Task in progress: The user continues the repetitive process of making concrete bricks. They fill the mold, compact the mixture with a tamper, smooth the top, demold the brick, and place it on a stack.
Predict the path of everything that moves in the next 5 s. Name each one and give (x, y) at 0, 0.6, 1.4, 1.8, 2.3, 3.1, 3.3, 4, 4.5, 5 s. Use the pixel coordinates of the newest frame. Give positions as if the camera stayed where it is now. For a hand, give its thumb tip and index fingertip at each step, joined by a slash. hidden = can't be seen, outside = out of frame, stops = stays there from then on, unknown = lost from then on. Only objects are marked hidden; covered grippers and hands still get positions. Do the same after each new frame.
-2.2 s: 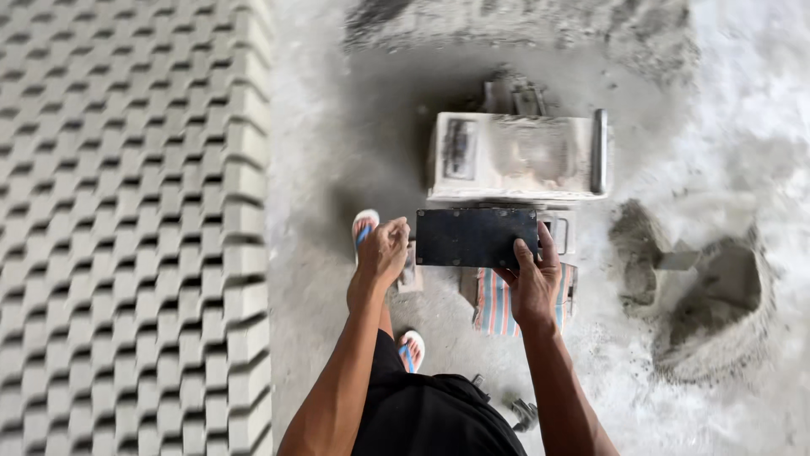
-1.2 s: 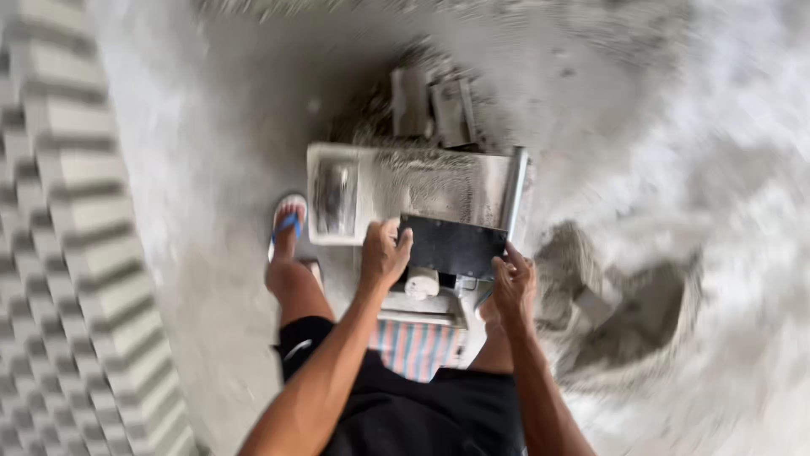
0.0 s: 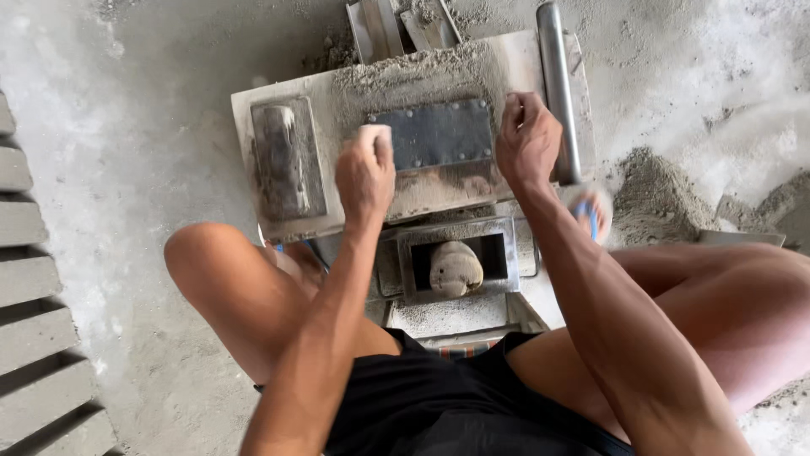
steel brick mold with two handles: (458, 260) (455, 264) (441, 140) (439, 132) stops
light metal scoop plate: (376, 30) (376, 30) (376, 30) (376, 30) (367, 19) (273, 70) (285, 68) (337, 15) outside outside
darker metal scoop plate: (433, 25) (433, 25) (433, 25) (433, 25) (429, 35) (505, 37) (468, 38) (425, 23) outside outside
left hand: (384, 144)/(389, 145) (380, 259)/(377, 264) (307, 126)/(319, 148) (295, 47)/(289, 68) (374, 26)/(342, 17) (265, 72)/(258, 70) (281, 80)/(274, 89) (342, 30)/(336, 32) outside outside
right hand: (509, 108)/(507, 114) (527, 241)/(536, 229) (559, 74)/(542, 93) (540, 9)/(542, 7) (430, 30)/(440, 20) (513, 26)/(517, 21) (479, 52)/(487, 57) (433, 42)/(427, 45) outside outside

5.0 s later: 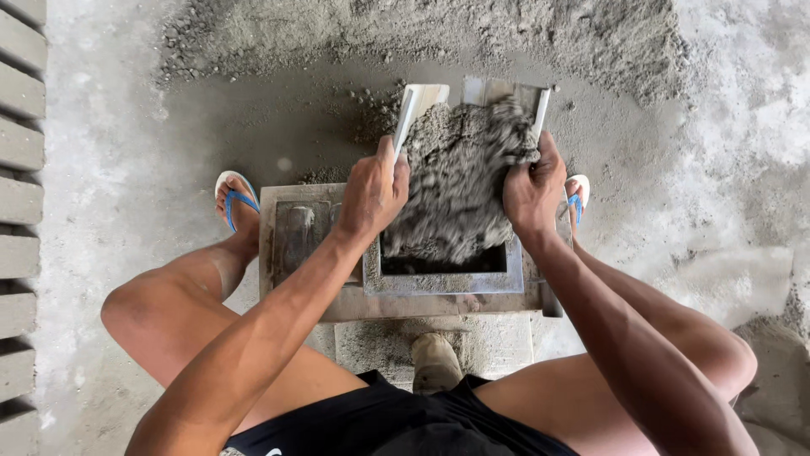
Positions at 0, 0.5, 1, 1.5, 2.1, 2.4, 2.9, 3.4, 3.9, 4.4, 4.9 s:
light metal scoop plate: (413, 133) (442, 182) (369, 140) (360, 170) (401, 213) (421, 197) (348, 176) (366, 144) (394, 141) stops
darker metal scoop plate: (513, 120) (510, 204) (501, 164) (431, 168) (495, 194) (495, 283) (589, 217) (512, 139) (427, 136) stops
wooden press block with handle: (312, 259) (312, 259) (312, 259) (312, 259) (312, 259) (312, 259) (312, 259) (312, 259) (273, 342) (250, 392) (234, 425)
left hand: (401, 170)/(395, 153) (414, 197)/(425, 196) (364, 150)/(363, 136) (368, 200)/(356, 188) (402, 266)/(392, 237) (402, 234)/(414, 213) (344, 223)/(347, 188) (366, 127)/(365, 119) (339, 212)/(341, 219) (243, 230)/(249, 214) (264, 395)/(235, 395)
right hand: (523, 173)/(518, 144) (536, 228)/(511, 221) (514, 155)/(513, 158) (459, 159)/(440, 153) (531, 245)/(508, 209) (546, 286)/(522, 280) (589, 251)/(581, 258) (514, 130)/(520, 139) (543, 225)/(532, 237) (423, 203)/(410, 203) (178, 381)/(184, 379)

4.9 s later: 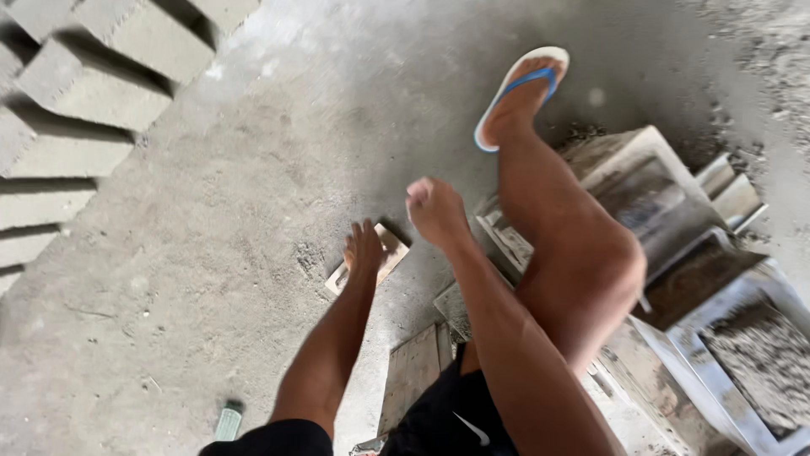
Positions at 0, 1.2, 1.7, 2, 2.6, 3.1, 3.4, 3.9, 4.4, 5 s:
wooden press block with handle: (368, 260) (786, 367) (735, 343) (734, 341) (743, 348) (736, 355) (733, 343) (715, 334) (719, 341) (779, 314)
left hand: (394, 256)/(371, 230) outside outside outside (726, 378)/(807, 331) (726, 382)/(808, 335) (714, 383)/(797, 329) (732, 383)/(800, 330) outside outside
right hand: (417, 202)/(414, 202) (794, 421)/(806, 430) outside/(809, 440) outside outside outside outside outside outside outside

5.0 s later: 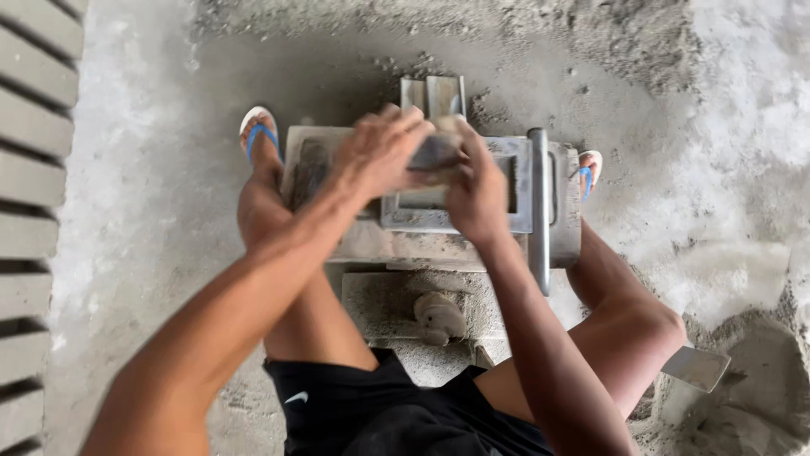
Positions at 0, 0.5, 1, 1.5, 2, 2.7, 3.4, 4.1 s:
wooden press block with handle: (424, 155) (253, 247) (297, 351) (297, 351) (297, 351) hidden hidden hidden
flat rectangular steel trowel: (695, 367) (695, 367) (695, 367) (695, 367) (695, 367) (690, 384) (619, 368) (696, 246)
left hand: (430, 191)/(422, 148) (248, 262)/(233, 235) (251, 174)/(231, 148) (460, 185)/(471, 153) (549, 190)/(523, 152) (795, 341)/(753, 331) (780, 326)/(737, 315) (528, 143)/(532, 122)
right hand: (461, 180)/(456, 136) (240, 242)/(222, 223) (323, 198)/(323, 180) (478, 181)/(478, 148) (633, 145)/(654, 126) (697, 409)/(693, 409) (623, 369)/(617, 375) (670, 263)/(680, 271)

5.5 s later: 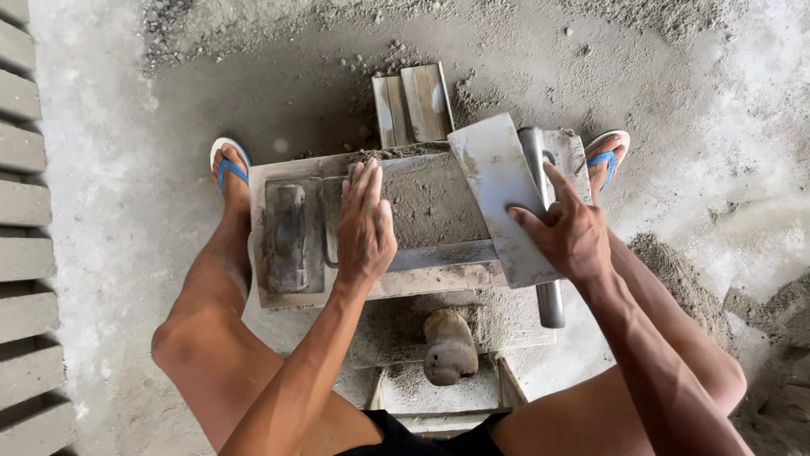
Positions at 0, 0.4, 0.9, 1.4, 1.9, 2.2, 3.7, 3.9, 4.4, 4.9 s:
flat rectangular steel trowel: (506, 200) (514, 138) (498, 194) (503, 214) (539, 188) (559, 199) (764, 364) stops
left hand: (384, 212)/(381, 176) (386, 209)/(381, 173) (335, 221)/(335, 177) (384, 210)/(379, 175) (386, 208)/(384, 171) (408, 208)/(410, 170) (661, 270)/(665, 264) (460, 229)/(469, 216) (319, 222)/(288, 226) (639, 120)/(612, 130)
right hand: (512, 223)/(543, 173) (522, 168)/(533, 151) (480, 218)/(504, 222) (503, 234)/(534, 247) (542, 209)/(578, 220) (564, 220)/(592, 236) (703, 258)/(687, 274) (519, 222)/(506, 233) (489, 234)/(479, 225) (596, 215)/(591, 213)

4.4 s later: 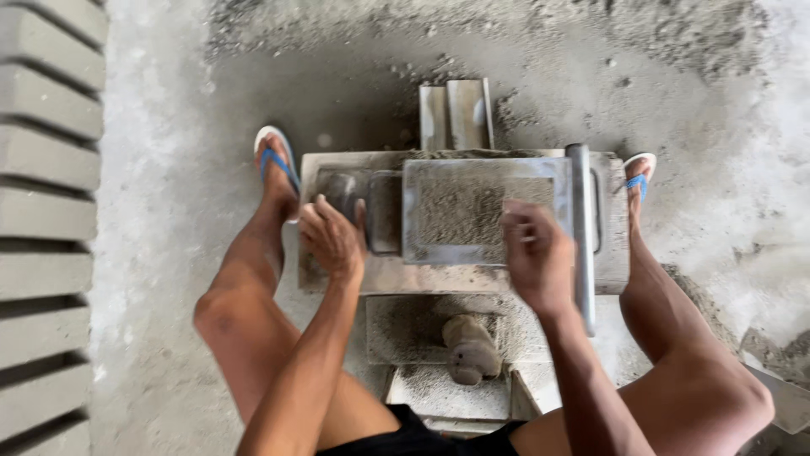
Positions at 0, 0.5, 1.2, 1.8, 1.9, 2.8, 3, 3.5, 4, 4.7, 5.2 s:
steel tamping rod: (582, 239) (582, 239) (582, 239) (582, 239) (582, 239) (573, 245) (575, 244) (576, 245) (610, 191) (497, 266) (509, 258)
gray press plate with dark handle: (339, 209) (339, 209) (339, 209) (339, 209) (332, 225) (448, 209) (472, 214) (471, 217) (473, 207) (477, 203) (468, 218)
left hand: (355, 203)/(325, 203) (667, 140)/(640, 148) (597, 121)/(576, 131) (365, 165)/(363, 161) (344, 194)/(322, 186) (478, 231)/(455, 196) (518, 239)/(499, 203) (524, 243)/(504, 206) (520, 245)/(504, 190) (457, 262)/(444, 191) (456, 263)/(444, 191)
right hand: (518, 225)/(509, 216) (614, 233)/(610, 231) (597, 150)/(591, 145) (428, 160)/(420, 161) (401, 179)/(396, 180) (605, 253)/(584, 267) (608, 252)/(587, 262) (607, 251)/(600, 243) (615, 194)/(607, 180) (493, 238)/(484, 260) (497, 228)/(493, 252)

